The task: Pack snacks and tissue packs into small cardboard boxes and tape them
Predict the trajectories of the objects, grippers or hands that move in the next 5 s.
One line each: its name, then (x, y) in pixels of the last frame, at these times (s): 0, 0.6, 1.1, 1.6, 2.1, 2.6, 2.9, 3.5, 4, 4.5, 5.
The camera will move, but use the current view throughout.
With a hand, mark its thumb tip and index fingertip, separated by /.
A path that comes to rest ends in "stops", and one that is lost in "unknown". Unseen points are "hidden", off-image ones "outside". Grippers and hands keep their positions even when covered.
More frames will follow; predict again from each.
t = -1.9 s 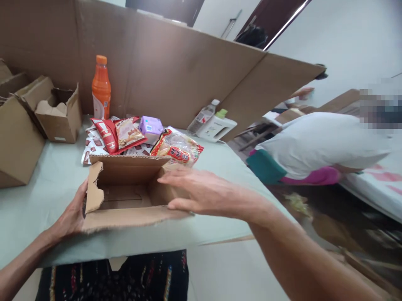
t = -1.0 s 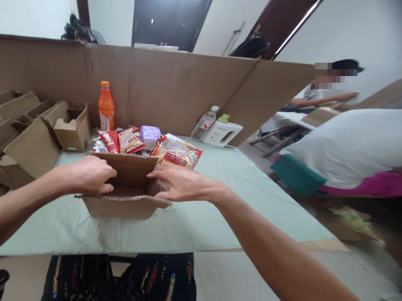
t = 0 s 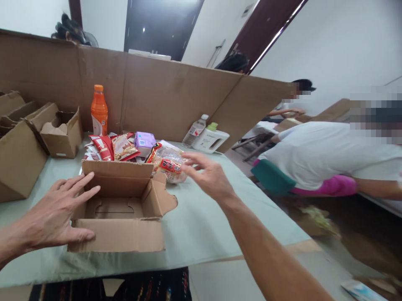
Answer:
small brown cardboard box: (119, 207) (122, 204) (122, 207) (118, 223) (121, 217) (118, 213) (119, 208) (118, 210) (116, 209) (116, 206) (121, 205)
red and clear rice cracker bag: (170, 163) (174, 170) (215, 117) (136, 187) (118, 199) (116, 203) (121, 198) (116, 202) (114, 201) (117, 193) hidden
left hand: (92, 231)/(99, 190) (94, 234)/(96, 186) (99, 237)/(96, 178) (97, 235)/(88, 174) (100, 233)/(98, 198) (101, 233)/(103, 204) (106, 231)/(101, 204) (100, 231)/(104, 208) (75, 239)/(70, 195) (86, 217)/(86, 190) (86, 208)/(98, 187)
right hand: (179, 166)/(178, 158) (183, 178)/(184, 174) (230, 162)/(231, 141) (154, 193)/(162, 193) (143, 202)/(133, 201) (145, 204)/(125, 203) (161, 187)/(150, 185) (144, 201)/(133, 198) (144, 202)/(132, 198) (143, 202)/(133, 195) (145, 193)/(134, 184)

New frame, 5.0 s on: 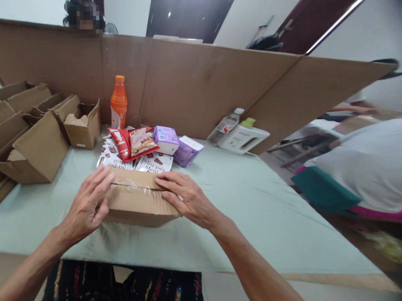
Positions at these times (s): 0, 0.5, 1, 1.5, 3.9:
small brown cardboard box: (138, 196) (131, 190) (202, 228) (315, 197) (262, 153)
small brown cardboard box: (36, 152) (36, 152) hidden hidden (58, 193)
left hand: (103, 196)/(117, 177) (102, 197)/(118, 186) (134, 226)/(153, 216) (222, 214)/(226, 195) (23, 220)/(31, 212)
right hand: (163, 187)/(151, 177) (155, 223)/(141, 189) (200, 263)/(184, 227) (302, 208)/(296, 193) (208, 204)/(205, 198)

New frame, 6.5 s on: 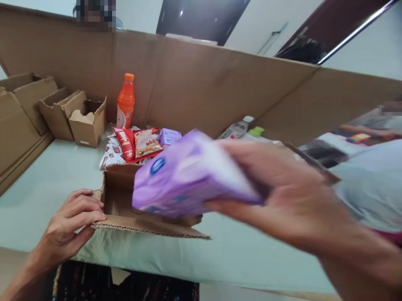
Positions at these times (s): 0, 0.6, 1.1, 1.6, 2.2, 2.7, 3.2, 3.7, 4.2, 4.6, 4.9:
small brown cardboard box: (148, 205) (142, 200) (145, 201) (143, 197) (140, 194) (142, 197) (143, 203) (143, 200) (142, 197) (146, 196) (148, 196)
purple tissue pack: (170, 137) (170, 137) (169, 139) (210, 178) (207, 209) (200, 200) (187, 182) (156, 197) (160, 196) (160, 196) hidden
left hand: (92, 217)/(106, 222) (97, 224)/(106, 225) (104, 215)/(107, 223) (99, 213)/(106, 217) (100, 207)/(105, 209) (101, 212)/(106, 214) (102, 213)/(110, 216) (101, 217)/(106, 221) (96, 212)/(85, 179) (104, 205)/(107, 190) (108, 200)/(106, 176)

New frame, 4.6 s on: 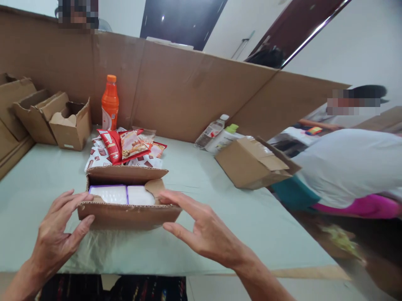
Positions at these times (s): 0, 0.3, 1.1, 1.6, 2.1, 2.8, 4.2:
small brown cardboard box: (128, 199) (127, 199) (140, 212) (310, 233) (325, 202) (315, 217) (315, 217)
small brown cardboard box with torn flap: (70, 125) (70, 125) (70, 125) (70, 125) (70, 125) (70, 125) (88, 216)
left hand: (87, 212)/(89, 196) (90, 207)/(87, 182) unknown
right hand: (165, 218)/(158, 192) (152, 213)/(144, 182) (154, 243)/(141, 207) (313, 258)/(318, 236) (327, 217)/(361, 213) (143, 194)/(144, 183) (146, 192)/(146, 182)

